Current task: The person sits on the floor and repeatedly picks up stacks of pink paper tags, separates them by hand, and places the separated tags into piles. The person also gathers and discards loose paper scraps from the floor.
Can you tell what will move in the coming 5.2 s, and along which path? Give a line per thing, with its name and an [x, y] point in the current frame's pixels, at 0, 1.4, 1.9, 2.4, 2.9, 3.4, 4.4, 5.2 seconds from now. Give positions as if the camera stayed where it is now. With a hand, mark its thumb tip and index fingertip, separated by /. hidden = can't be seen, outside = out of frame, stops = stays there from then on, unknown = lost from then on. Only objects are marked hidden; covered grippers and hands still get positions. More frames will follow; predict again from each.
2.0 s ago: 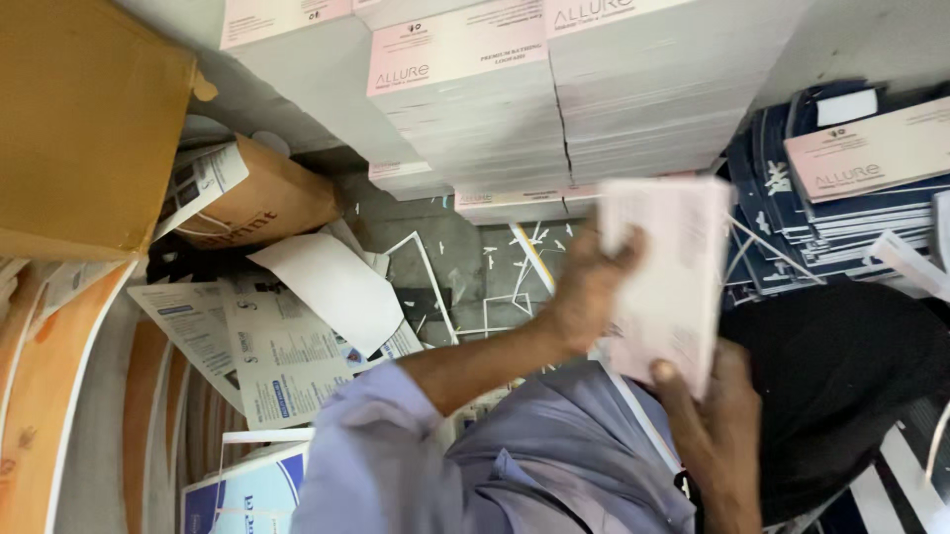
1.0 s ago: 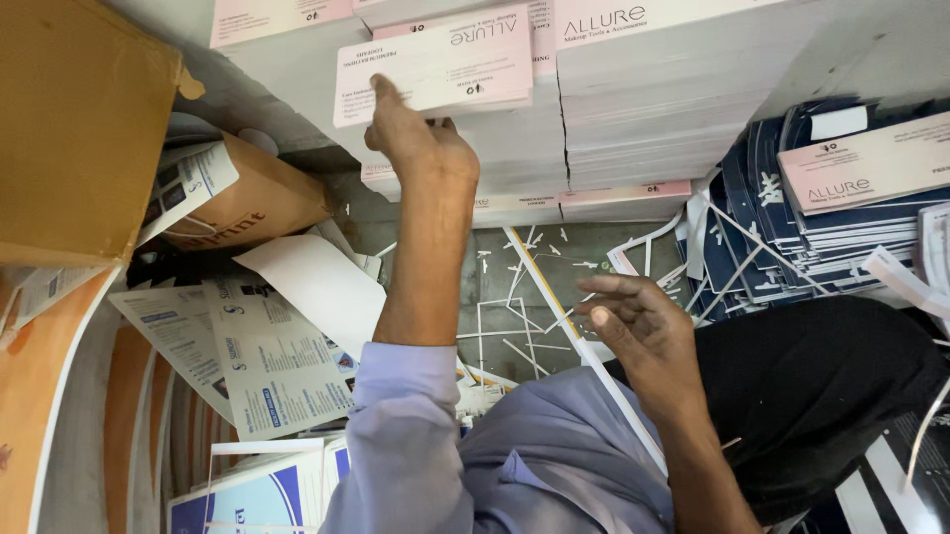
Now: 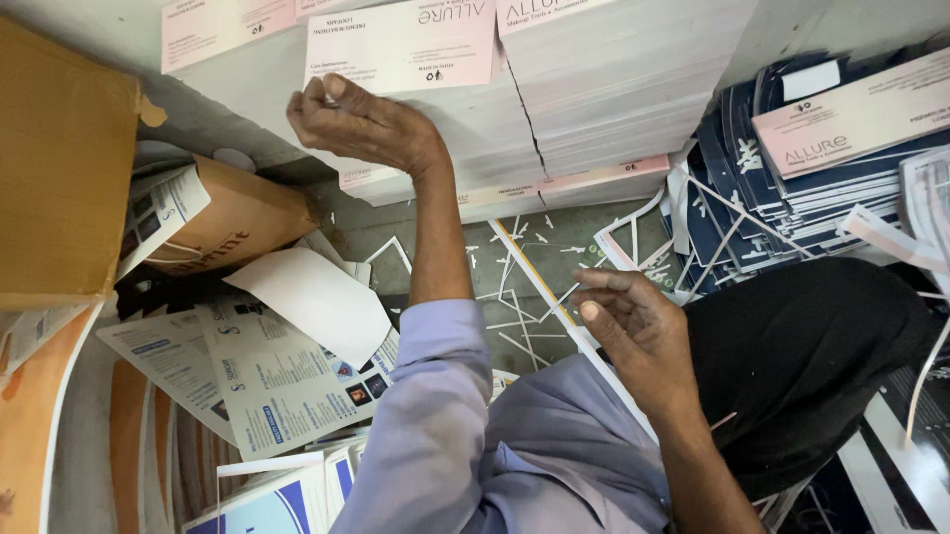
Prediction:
stack of pink paper tags: [861, 116] [861, 116] [861, 116] [861, 116] [861, 116] [861, 116] [888, 117] [770, 264]
left hand: [336, 87]/[326, 83] [383, 83]/[291, 83] [366, 63]/[319, 79] [336, 70]/[312, 61] [321, 69]/[330, 80] [309, 120]/[293, 109] [810, 150]/[785, 135] [679, 241]/[669, 181]
right hand: [582, 309]/[583, 279] [601, 302]/[605, 272] [706, 145]/[771, 79] [707, 34]/outside [684, 2]/outside [665, 150]/[754, 71] [822, 346]/[857, 339] [784, 312]/[797, 313]

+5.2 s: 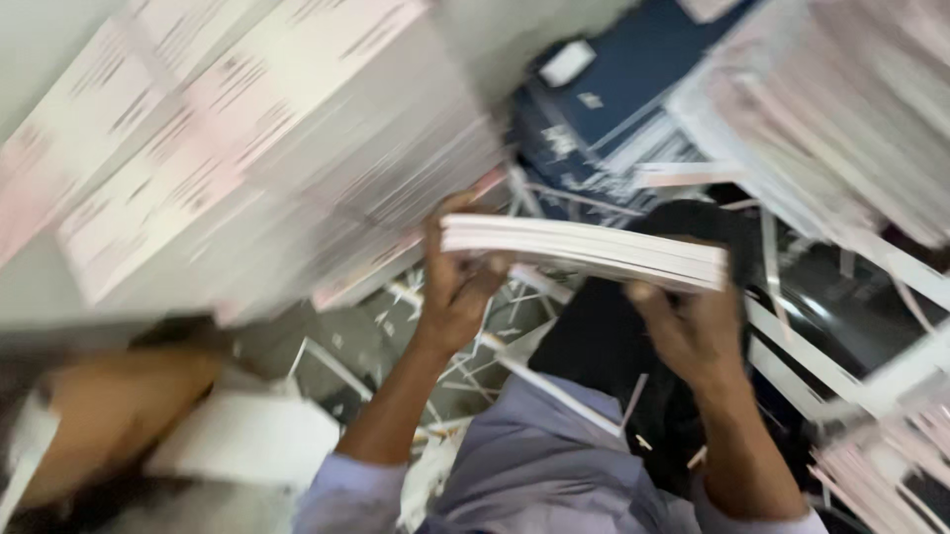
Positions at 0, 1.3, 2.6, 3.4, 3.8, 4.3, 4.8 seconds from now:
stack of pink paper tags: [583, 249] [127, 211] [132, 174] [118, 199] stops
thin stack of pink paper tags: hidden hidden hidden [306, 102] [334, 69] [302, 57] [336, 41]
left hand: [506, 260]/[474, 209] outside/[22, 261] [173, 239]/[126, 171] [348, 155]/[325, 112] [381, 117]/[368, 60] [349, 100]/[330, 47] [286, 138]/[269, 109]
right hand: [627, 273]/[640, 266] [198, 292]/[179, 267] [367, 181]/[380, 173] [483, 118]/[530, 66] [470, 100]/[504, 18] [400, 52]/[411, 4] [424, 35]/outside

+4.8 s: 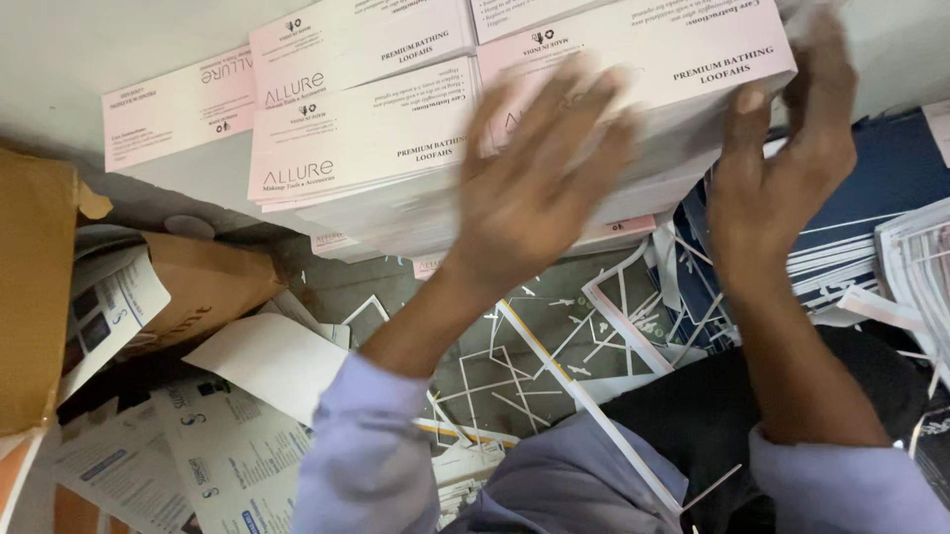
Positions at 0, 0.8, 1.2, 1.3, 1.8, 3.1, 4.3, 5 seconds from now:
left hand: [580, 147]/[599, 120] [359, 182]/[292, 149] [358, 177]/[297, 151] [358, 173]/[298, 151] [349, 181]/[295, 165] outside outside outside
right hand: [745, 96]/[808, 39] [647, 122]/[667, 75] [632, 119]/[662, 64] [632, 120]/[658, 60] [534, 168]/[486, 119] outside outside outside

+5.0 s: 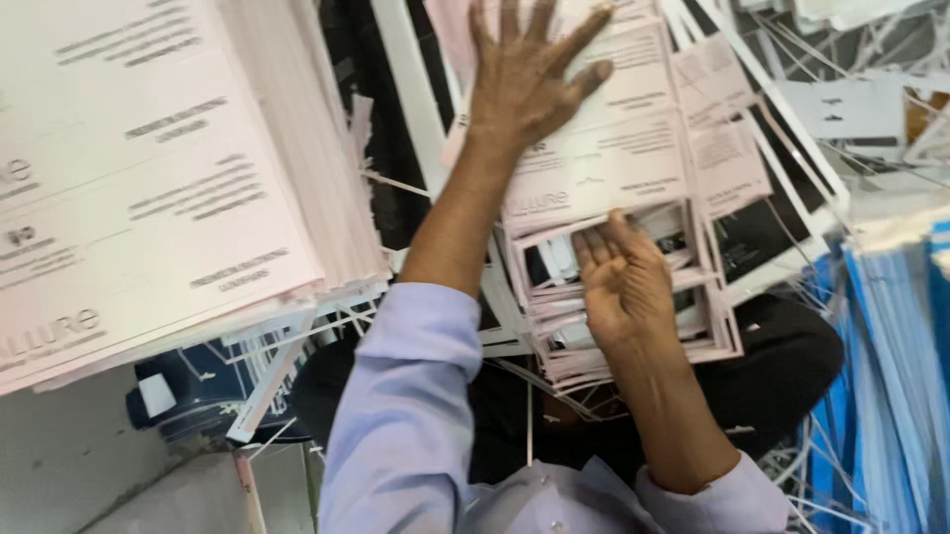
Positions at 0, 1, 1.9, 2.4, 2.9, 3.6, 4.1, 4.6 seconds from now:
bundle of pink die-cut tag sheets: [597, 156] [600, 157] [600, 164] [593, 162] [587, 156] [578, 159] [579, 166] [575, 174]
left hand: [610, 68]/[605, 12] [612, 70]/[608, 16] [599, 75]/[600, 27] [444, 12]/outside [453, 0]/outside [421, 21]/outside unknown
right hand: [621, 214]/[612, 204] [591, 174]/[614, 157] [595, 181]/[597, 160] [651, 340]/[637, 288] [681, 225]/[695, 168] [685, 196]/[687, 151] [693, 185]/[683, 137] [692, 177]/[676, 133]

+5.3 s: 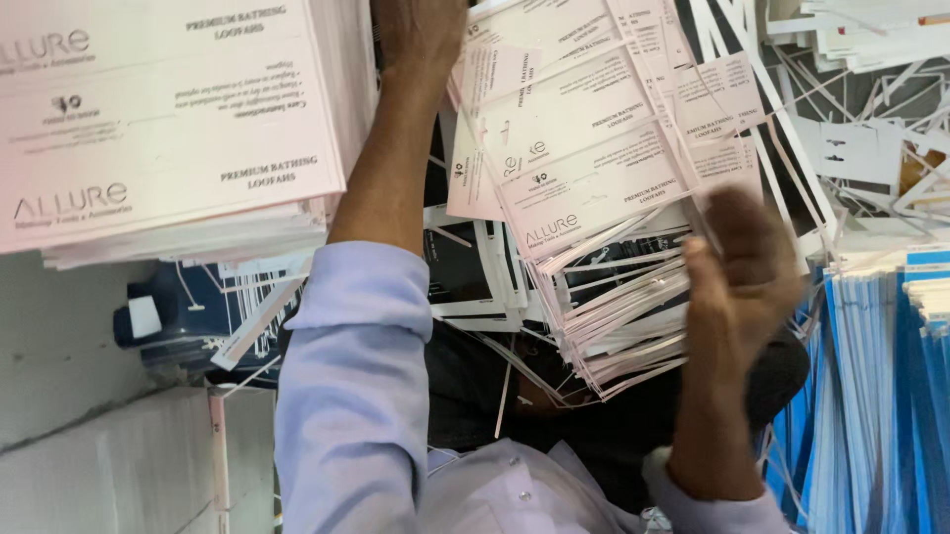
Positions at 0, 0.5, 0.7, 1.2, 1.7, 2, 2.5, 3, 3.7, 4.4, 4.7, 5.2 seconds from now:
bundle of pink die-cut tag sheets: [586, 171] [591, 176] [601, 180] [604, 175] [610, 175] [605, 178] [592, 123] [588, 135] [637, 142] [637, 142] [637, 142] [585, 98]
stack of pink paper tags: hidden hidden hidden hidden hidden hidden [591, 217] [653, 325] [621, 231] [629, 208] [600, 208] [571, 197]
right hand: [689, 244]/[724, 186] [633, 250]/[647, 227] [627, 231]/[640, 217] [600, 225]/[642, 221] [596, 223]/[652, 208] [585, 211]/[591, 196] [600, 223]/[585, 200] [616, 247]/[594, 208] [621, 240]/[601, 199] [656, 225]/[599, 178] [636, 217]/[605, 183] [621, 197]/[596, 197]

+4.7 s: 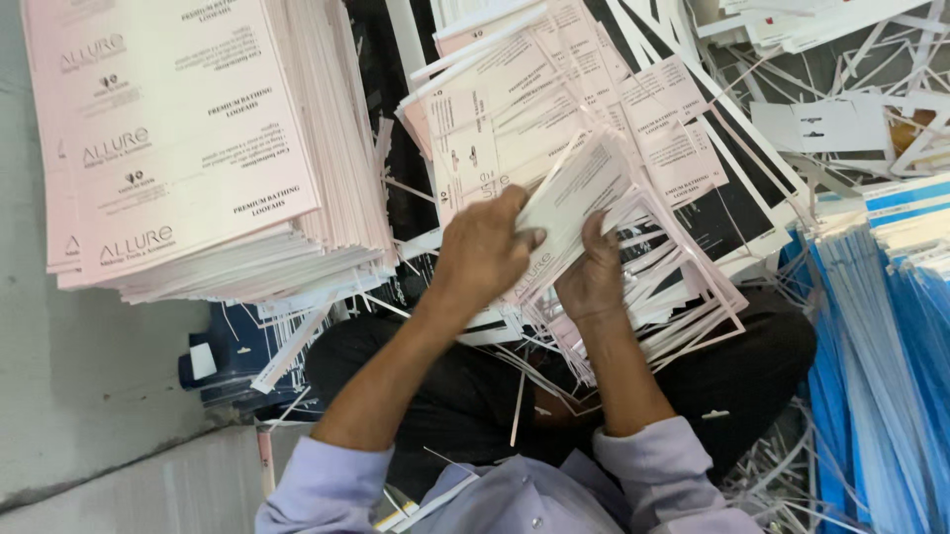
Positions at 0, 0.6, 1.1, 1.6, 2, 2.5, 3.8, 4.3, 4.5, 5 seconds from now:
bundle of pink die-cut tag sheets: [527, 133] [514, 114] [558, 155] [531, 153] [531, 153] [531, 153] [531, 153] [571, 132] [564, 120] [561, 117]
stack of pink paper tags: [572, 211] [541, 204] [515, 194] [569, 243] [751, 287] [531, 310] [241, 334] stops
left hand: [549, 229]/[529, 204] [507, 219]/[501, 195] [500, 238]/[525, 193] [528, 269]/[534, 208] [549, 245]/[557, 234] [480, 356]/[464, 311] [466, 227]/[464, 199] [515, 124]/[503, 97] [504, 97]/[501, 98] [531, 74]/[511, 74]
right hand: [603, 211]/[577, 189] [594, 199]/[572, 204] [598, 196]/[586, 199] [610, 277]/[627, 244] [754, 289]/[788, 268] [580, 323]/[592, 282] [585, 170]/[600, 165] [582, 157]/[590, 155] [564, 152]/[579, 141] [535, 137]/[554, 122]

